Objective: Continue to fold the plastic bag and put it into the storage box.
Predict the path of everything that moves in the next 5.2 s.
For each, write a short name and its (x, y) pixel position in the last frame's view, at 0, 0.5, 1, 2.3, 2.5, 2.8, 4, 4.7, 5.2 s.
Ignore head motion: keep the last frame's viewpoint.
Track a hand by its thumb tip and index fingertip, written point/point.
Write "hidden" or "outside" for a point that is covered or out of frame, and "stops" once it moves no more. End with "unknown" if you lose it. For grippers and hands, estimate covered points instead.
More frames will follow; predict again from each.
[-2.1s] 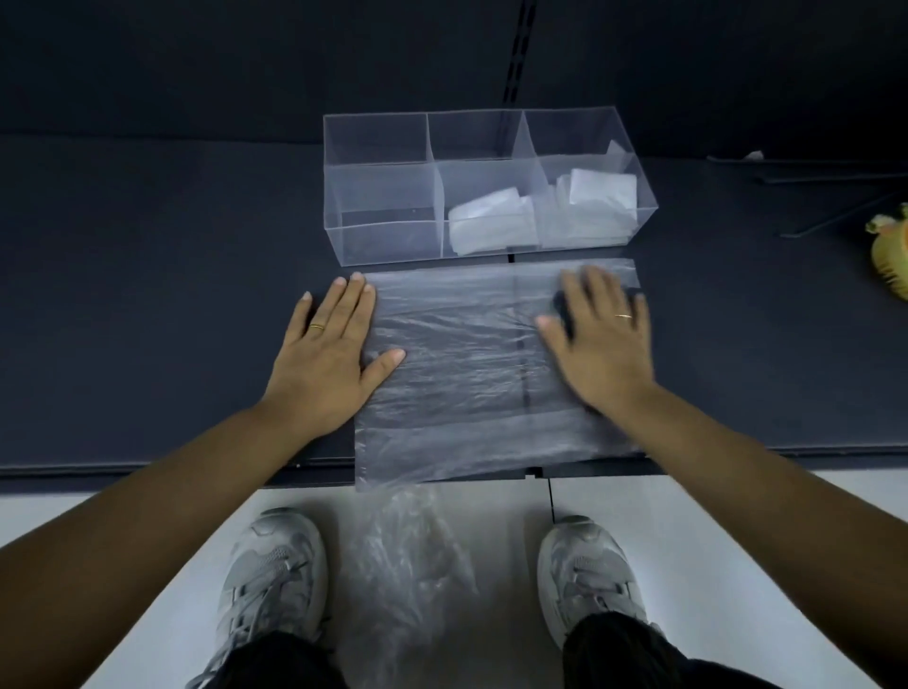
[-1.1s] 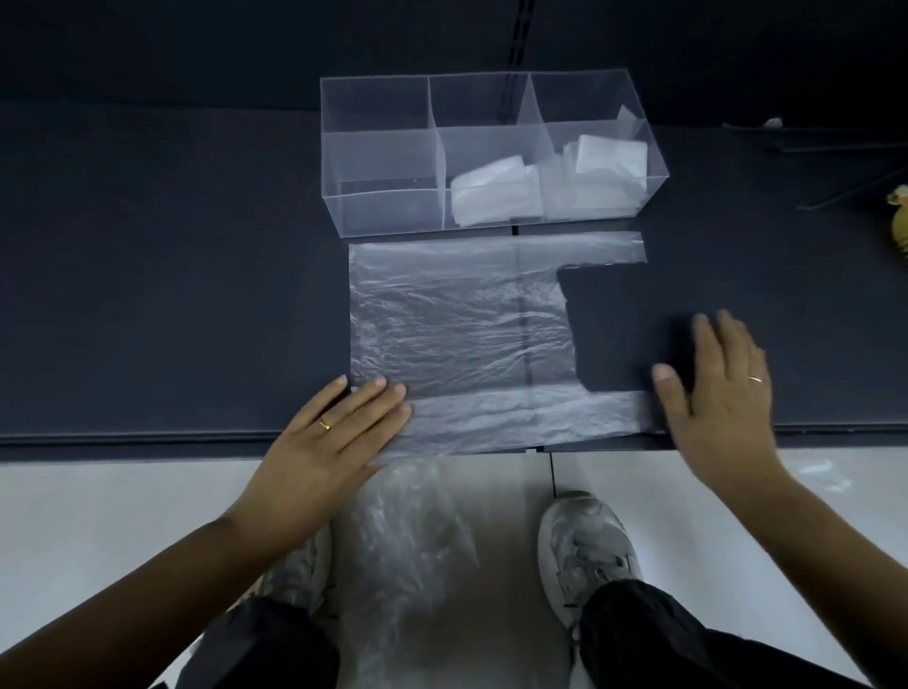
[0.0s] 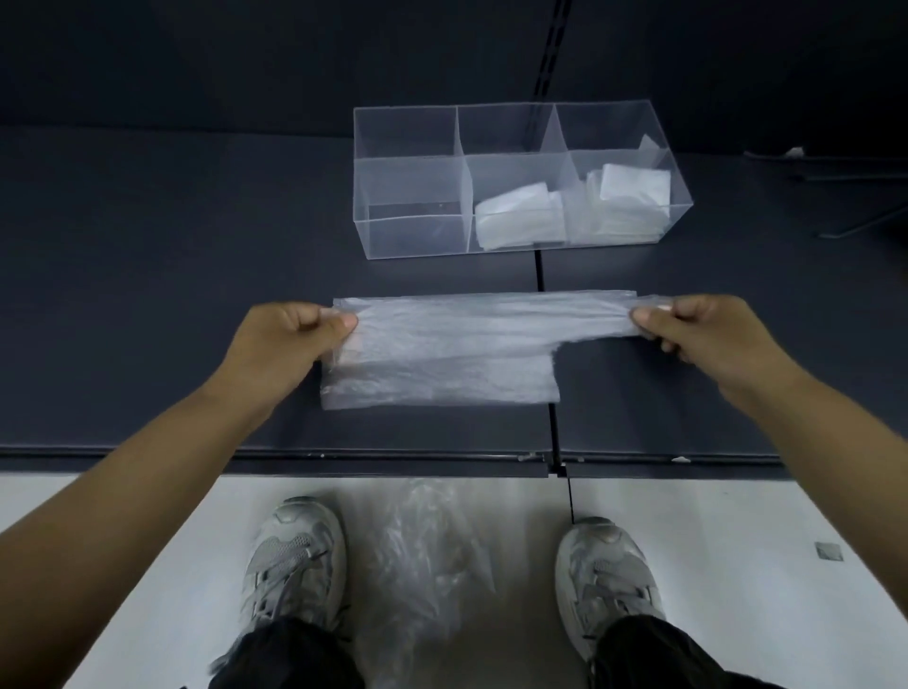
translucent plastic bag: (454, 345) (458, 338) (458, 341) (458, 335) (460, 336) (465, 342) (473, 327) (480, 335) (504, 379)
left hand: (352, 315)/(357, 325) (354, 295)/(334, 328) (436, 377)/(410, 310) (458, 412)/(447, 351) (438, 386)/(443, 365) (450, 394)/(454, 380) (456, 411)/(421, 333) (456, 411)/(421, 345) (611, 507)/(597, 383)
right hand: (631, 311)/(637, 332) (622, 287)/(639, 321) (585, 272)/(599, 259) (539, 365)/(542, 375) (546, 363)/(554, 361) (479, 417)/(471, 374) (432, 397)/(423, 330) (617, 308)/(622, 308) (656, 452)/(653, 429)

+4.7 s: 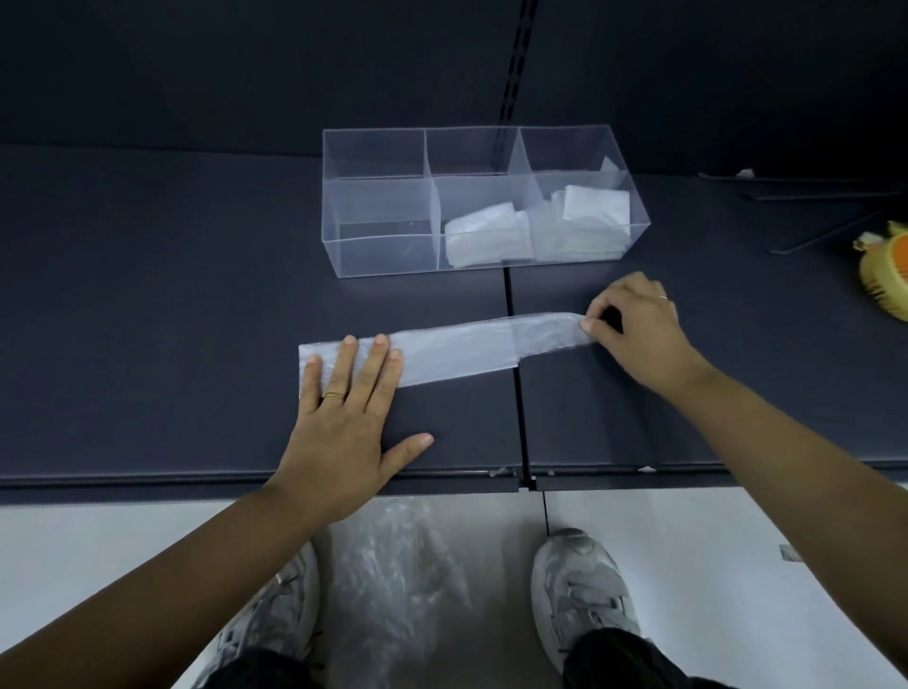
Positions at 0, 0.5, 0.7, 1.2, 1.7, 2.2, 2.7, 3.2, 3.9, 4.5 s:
translucent plastic bag: (451, 351) (471, 395) (481, 425) (446, 376) (442, 394) (431, 386) (428, 382) (429, 378) (420, 375) (449, 381)
left hand: (427, 428)/(393, 363) (577, 520)/(562, 398) (591, 479)/(596, 423) (434, 352)/(442, 350) (435, 386)/(436, 348) (442, 440)/(461, 414) (398, 361)/(416, 372) (429, 406)/(404, 347) (437, 409)/(361, 334) (452, 404)/(459, 367)
right hand: (584, 322)/(588, 323) (620, 464)/(617, 441) (635, 446)/(611, 435) (489, 415)/(486, 411) (486, 420)/(486, 406) (497, 419)/(491, 379) (455, 382)/(455, 389) (451, 367)/(448, 378) (424, 388)/(449, 390) (458, 393)/(463, 341)

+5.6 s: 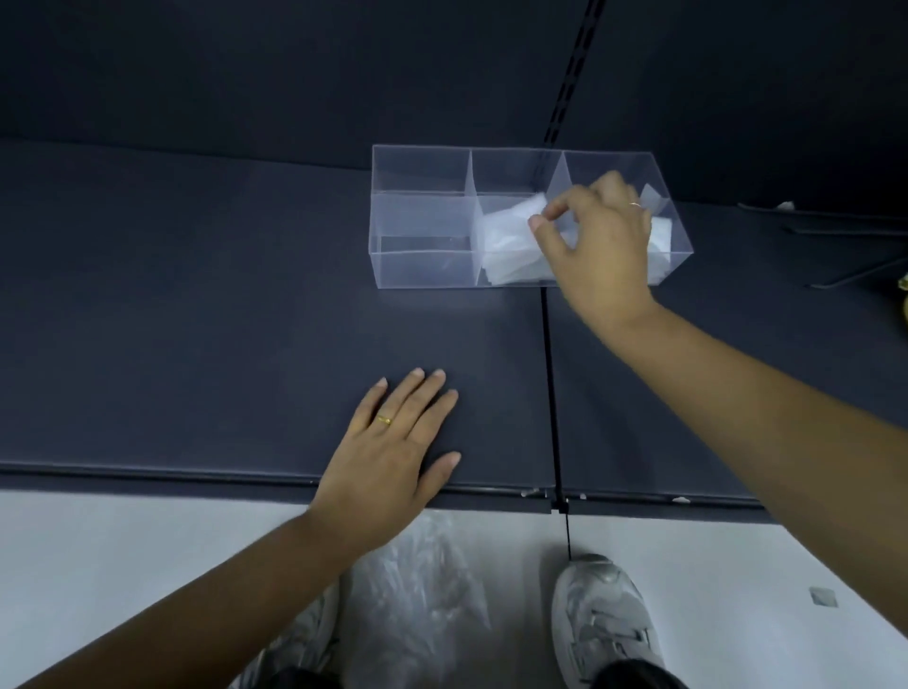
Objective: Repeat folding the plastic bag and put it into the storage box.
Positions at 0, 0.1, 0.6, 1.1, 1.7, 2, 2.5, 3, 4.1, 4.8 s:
translucent plastic bag: (418, 594) (418, 594) (397, 606) (481, 560) (484, 428) (497, 423) (508, 443) (526, 425) (439, 387) (446, 366)
left hand: (452, 448)/(443, 397) (439, 451)/(426, 389) (417, 456)/(404, 388) (454, 503)/(459, 479) (477, 335)/(454, 391) (396, 303)/(411, 360) (477, 341)/(461, 375) (406, 361)/(422, 346) (345, 334)/(356, 338) (325, 340)/(336, 373)
right hand: (538, 215)/(548, 215) (504, 302)/(508, 311) (413, 641)/(426, 630) (573, 344)/(569, 359) (470, 439)/(483, 394) (620, 319)/(597, 363) (578, 329)/(561, 321) (625, 300)/(641, 333) (654, 329)/(632, 368) (584, 381)/(581, 394)

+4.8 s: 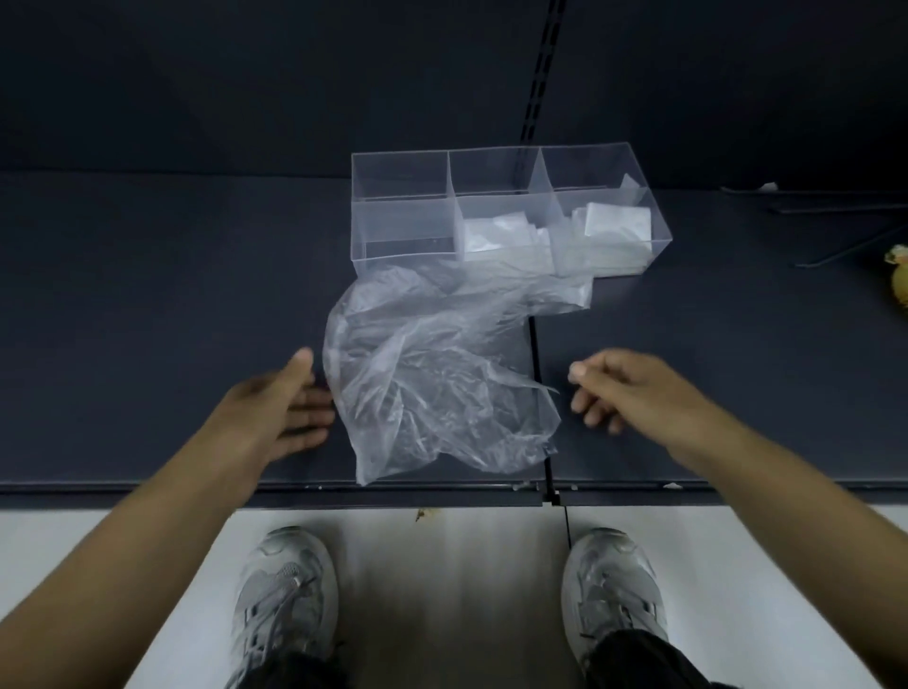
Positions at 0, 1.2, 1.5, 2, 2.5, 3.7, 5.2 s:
translucent plastic bag: (433, 367) (450, 371) (443, 371) (470, 415) (480, 436) (516, 388) (495, 400)
left hand: (312, 348)/(326, 379) (348, 407)/(381, 419) (359, 432)/(366, 437) (403, 398)/(408, 446) (369, 339)/(400, 368) (361, 327)/(366, 344) (420, 504)/(439, 459)
right hand: (569, 373)/(567, 386) (643, 360)/(633, 389) (618, 387)/(621, 377) (668, 422)/(662, 413) (676, 341)/(672, 314) (660, 294)/(663, 281) (605, 528)/(624, 454)

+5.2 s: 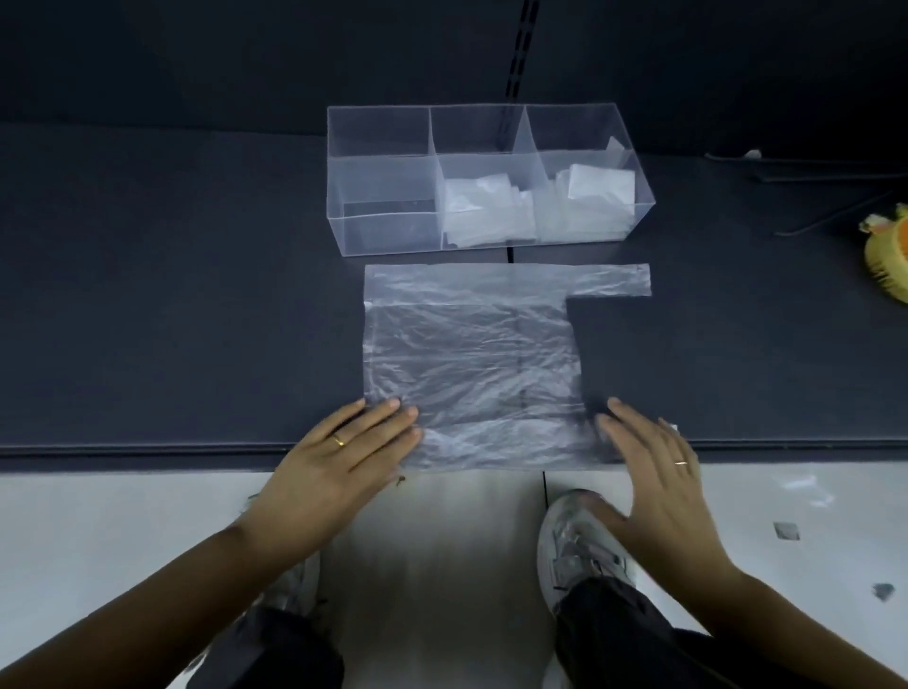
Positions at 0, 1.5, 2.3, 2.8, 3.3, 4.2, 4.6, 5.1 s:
translucent plastic bag: (475, 364) (479, 312) (472, 318) (482, 312) (488, 315) (479, 320) (499, 355) (488, 354)
left hand: (399, 465)/(418, 422) (440, 349)/(422, 285) (428, 386)/(392, 295) (453, 372)/(453, 326) (426, 343)/(430, 349) (472, 391)/(460, 319) (495, 415)/(479, 328) (542, 374)/(576, 368)
right hand: (580, 486)/(600, 415) (606, 250)/(609, 226) (564, 354)/(570, 321) (568, 335)/(571, 345) (534, 335)/(530, 335) (595, 306)/(594, 286) (602, 395)/(612, 383) (611, 285)/(564, 295)

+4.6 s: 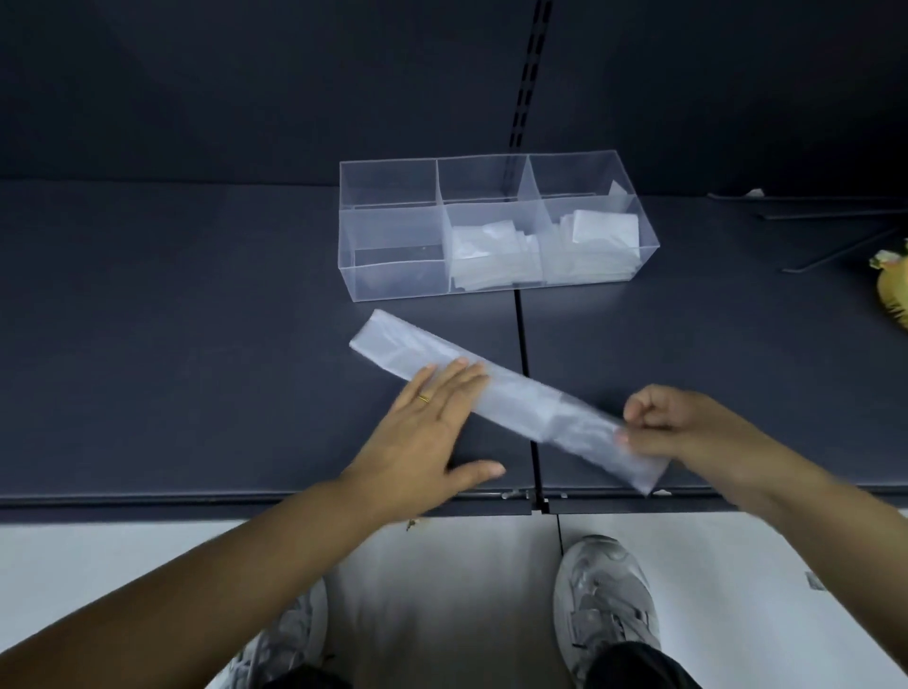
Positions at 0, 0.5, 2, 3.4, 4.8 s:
translucent plastic bag: (508, 399) (496, 404) (468, 384) (462, 356) (500, 358)
left hand: (505, 463)/(487, 372) (551, 424)/(586, 418) (489, 426)/(507, 409) (462, 404)/(437, 333) (510, 357)/(502, 351)
right hand: (614, 440)/(624, 428) (617, 337)/(571, 344) (518, 456)/(491, 390) (426, 440)/(430, 360) (523, 349)/(527, 346)

